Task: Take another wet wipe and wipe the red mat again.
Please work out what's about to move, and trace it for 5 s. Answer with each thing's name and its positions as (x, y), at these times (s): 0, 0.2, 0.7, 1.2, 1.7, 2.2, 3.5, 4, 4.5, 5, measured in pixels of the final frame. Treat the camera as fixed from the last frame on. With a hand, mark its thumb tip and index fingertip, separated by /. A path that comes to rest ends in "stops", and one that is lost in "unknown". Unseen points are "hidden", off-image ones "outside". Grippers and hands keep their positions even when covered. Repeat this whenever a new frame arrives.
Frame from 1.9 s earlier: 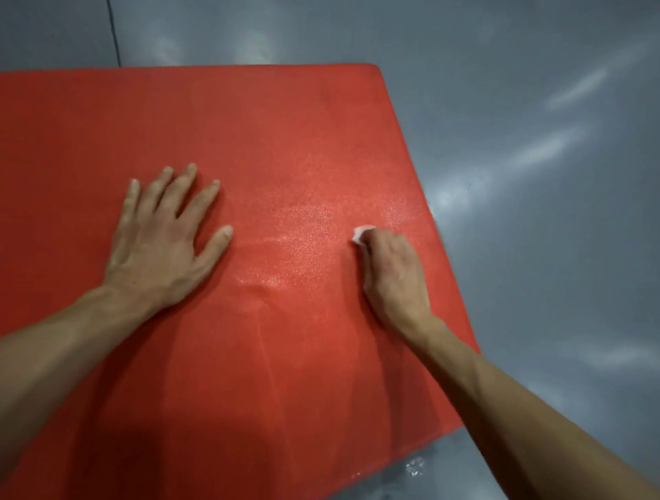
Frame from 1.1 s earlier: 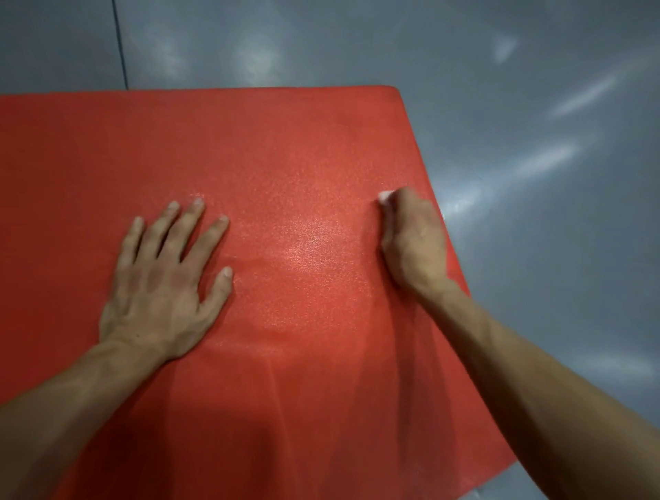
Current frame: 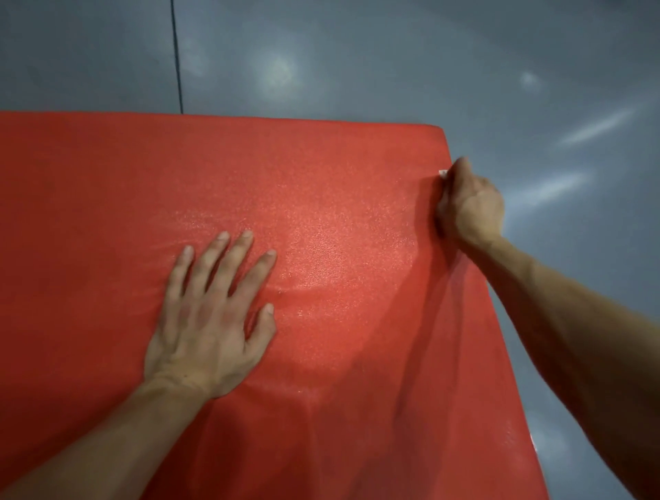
crumpled white wet wipe: (443, 173) (356, 183) (363, 136) (323, 137) (283, 139) hidden (358, 160) (336, 178) (403, 179) (414, 188)
right hand: (451, 177)/(458, 182) (359, 192)/(369, 196) (368, 134)/(380, 138) (396, 121)/(396, 121) (291, 128)/(299, 107) (287, 117)/(281, 107) (360, 164)/(368, 162) (339, 185)/(350, 188) (408, 184)/(417, 187) (418, 187)/(427, 186)

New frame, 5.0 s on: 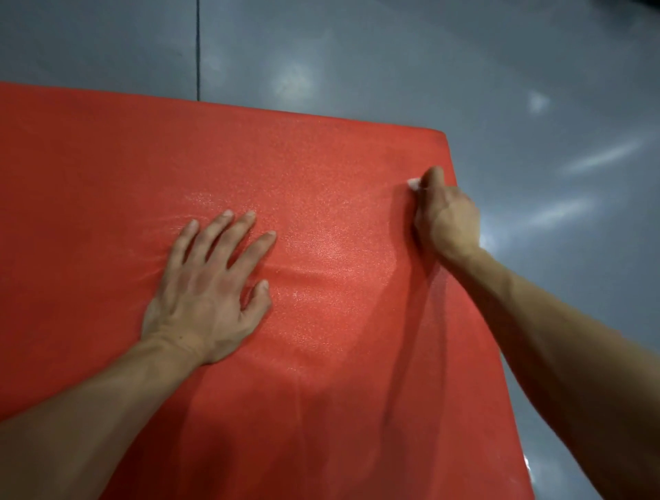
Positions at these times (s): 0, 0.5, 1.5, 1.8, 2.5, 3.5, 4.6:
crumpled white wet wipe: (415, 185) (425, 198) (431, 227) (433, 235) (309, 349) (392, 341) (453, 396)
left hand: (262, 281)/(264, 233) (263, 280)/(265, 233) (265, 279)/(267, 231) (264, 279)/(266, 231) (265, 279)/(264, 230) (263, 280)/(265, 232) outside/(197, 416)
right hand: (418, 182)/(427, 184) (430, 194)/(437, 201) (402, 248)/(404, 251) (435, 230)/(448, 240) (319, 365)/(322, 363) (399, 354)/(399, 349) (462, 399)/(469, 410)

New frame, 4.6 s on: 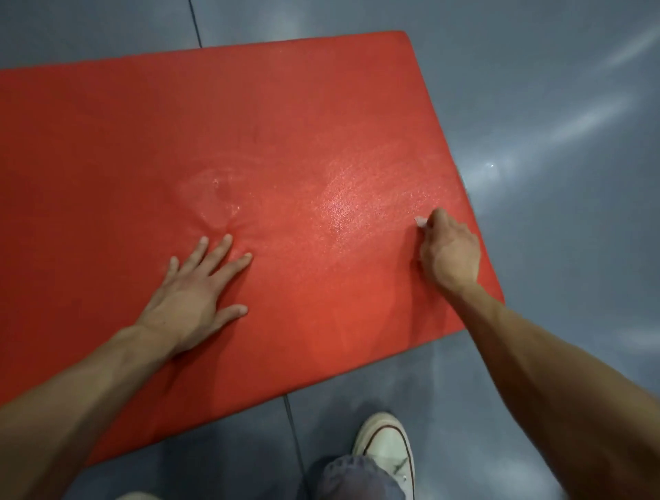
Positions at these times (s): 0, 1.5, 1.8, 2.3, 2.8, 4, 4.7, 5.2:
crumpled white wet wipe: (422, 222) (464, 286) (463, 307) (422, 329) (395, 319) (403, 317) (351, 361) (281, 388)
left hand: (248, 306)/(248, 250) (245, 306)/(241, 252) (245, 307)/(241, 253) (244, 307)/(241, 253) (244, 307)/(241, 253) (245, 307)/(241, 251) (176, 336)/(170, 298) (173, 334)/(166, 298)
right hand: (428, 222)/(435, 228) (466, 296)/(470, 298) (472, 312)/(470, 310) (420, 321)/(426, 329) (398, 332)/(403, 339) (415, 316)/(413, 317) (358, 364)/(362, 367) (282, 386)/(291, 388)

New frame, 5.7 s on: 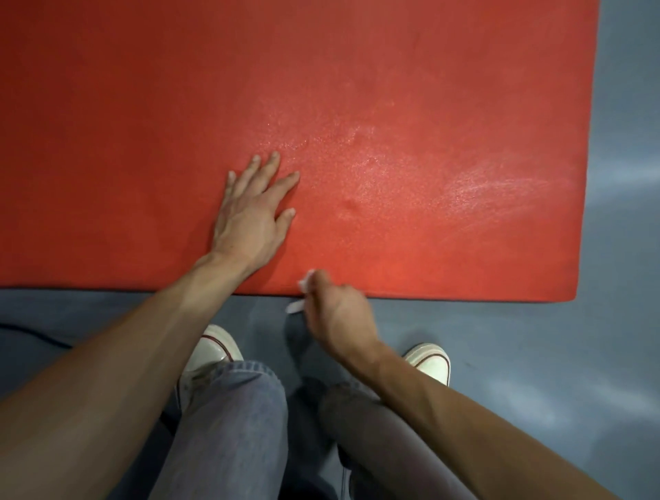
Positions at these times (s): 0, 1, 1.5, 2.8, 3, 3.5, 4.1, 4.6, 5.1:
crumpled white wet wipe: (304, 289) (391, 292) (490, 267) (463, 222) (346, 220) (484, 202) (475, 169) (476, 121) (482, 103)
left hand: (289, 208)/(293, 169) (289, 207)/(292, 164) (286, 210)/(289, 168) (290, 210)/(290, 170) (290, 211)/(291, 170) (290, 212)/(292, 170) (301, 174)/(302, 139) (315, 89)/(314, 51) (315, 90)/(310, 52)
right hand: (305, 288)/(310, 282) (396, 290)/(406, 294) (496, 267)/(498, 255) (469, 226)/(472, 217) (356, 241)/(349, 226) (484, 187)/(491, 189) (488, 149)/(490, 148) (475, 141)/(477, 134) (481, 116)/(483, 116)

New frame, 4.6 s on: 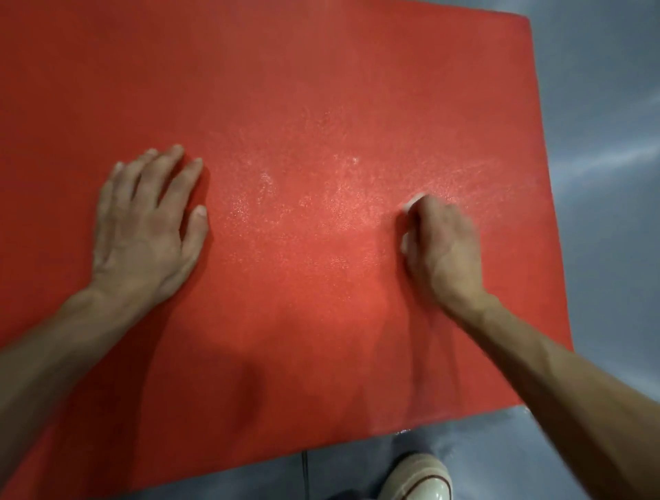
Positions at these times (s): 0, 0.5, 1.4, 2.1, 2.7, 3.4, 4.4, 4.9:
crumpled white wet wipe: (412, 204) (415, 183) (417, 131) (268, 171) (399, 109) (380, 91) (301, 30) (278, 2)
left hand: (197, 205)/(189, 158) (197, 206)/(188, 158) (195, 207)/(187, 159) (195, 207)/(187, 160) (195, 207)/(187, 159) (188, 150)/(170, 103) (182, 143)/(171, 96) (181, 143)/(171, 100)
right hand: (416, 228)/(417, 218) (417, 198)/(420, 197) (422, 137)/(427, 142) (283, 192)/(282, 177) (406, 105)/(413, 105) (381, 105)/(387, 108) (298, 66)/(304, 50) (274, 38)/(276, 31)

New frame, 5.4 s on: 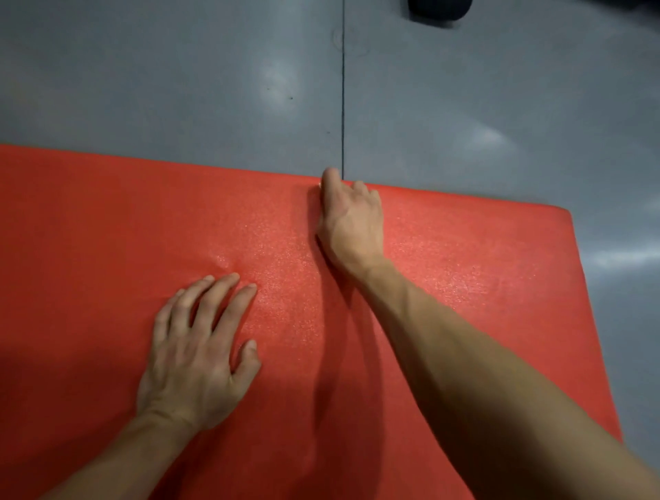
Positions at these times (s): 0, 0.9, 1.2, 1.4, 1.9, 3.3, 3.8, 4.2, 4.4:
crumpled white wet wipe: (321, 185) (407, 205) (399, 192) (347, 193) (362, 192) (223, 196) (224, 220) (259, 224) (319, 205)
right hand: (331, 200)/(332, 199) (407, 216)/(418, 198) (392, 202)/(417, 197) (347, 196)/(364, 173) (369, 183)/(384, 178) (238, 205)/(237, 197) (238, 238)/(240, 228) (271, 242)/(270, 236) (326, 229)/(326, 217)

